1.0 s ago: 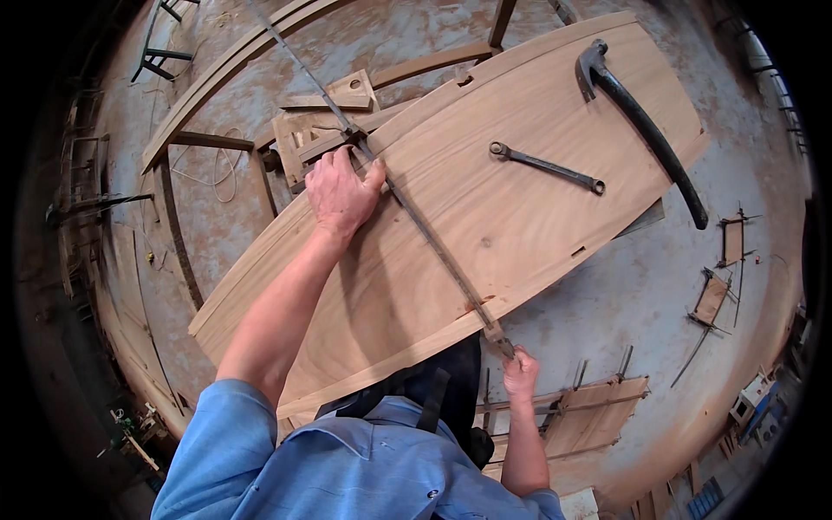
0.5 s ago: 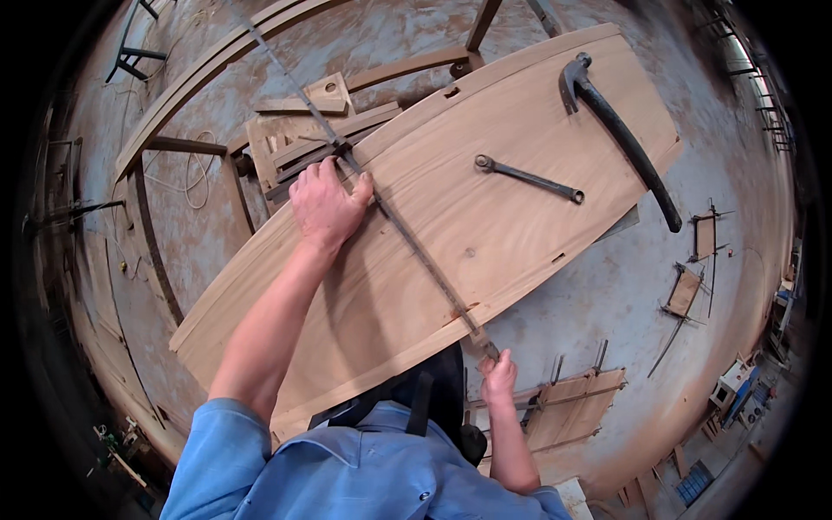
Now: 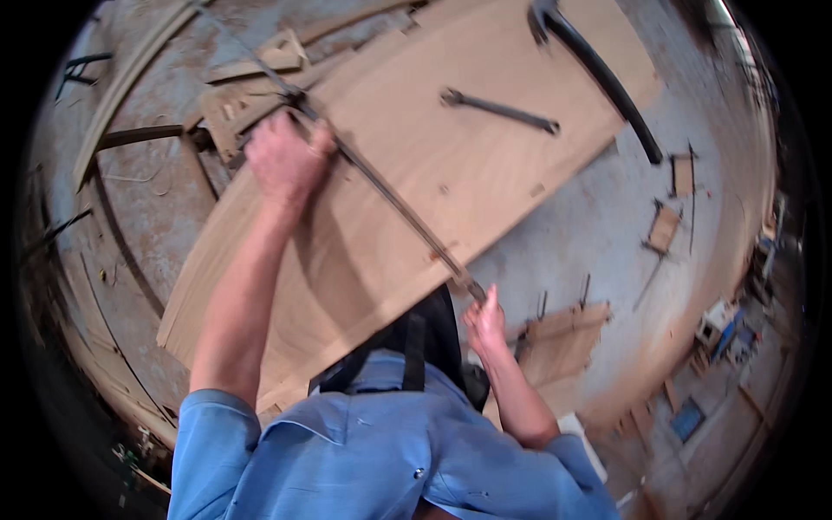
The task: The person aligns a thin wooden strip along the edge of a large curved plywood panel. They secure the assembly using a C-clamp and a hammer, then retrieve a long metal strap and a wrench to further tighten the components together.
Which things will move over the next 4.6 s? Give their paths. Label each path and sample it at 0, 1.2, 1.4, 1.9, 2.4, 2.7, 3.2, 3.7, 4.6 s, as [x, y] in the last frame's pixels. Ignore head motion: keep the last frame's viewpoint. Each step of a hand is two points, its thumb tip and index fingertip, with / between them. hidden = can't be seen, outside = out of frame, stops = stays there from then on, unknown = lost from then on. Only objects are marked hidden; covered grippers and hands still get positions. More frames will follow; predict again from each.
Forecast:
black-handled claw hammer: [601, 73] [601, 73] [601, 73] [590, 46] [349, 128] [171, 222] [160, 227] [162, 295] [275, 392]
long metal bar clamp: [364, 169] [347, 152] stops
left hand: [321, 126]/[286, 116] [320, 126]/[288, 113] [322, 118]/[272, 104] [309, 212]/[256, 202] [255, 262]/[224, 250] [211, 354]/[195, 361] [217, 365]/[219, 361] [252, 386]/[238, 382] [273, 367]/[262, 360]
right hand: [491, 286]/[476, 305] [557, 236]/[561, 226] [633, 137]/[651, 119] [632, 116]/[638, 111] [409, 70]/[426, 77] [178, 198]/[198, 196] [150, 228]/[165, 214] [170, 302]/[171, 288] [341, 373]/[348, 353]

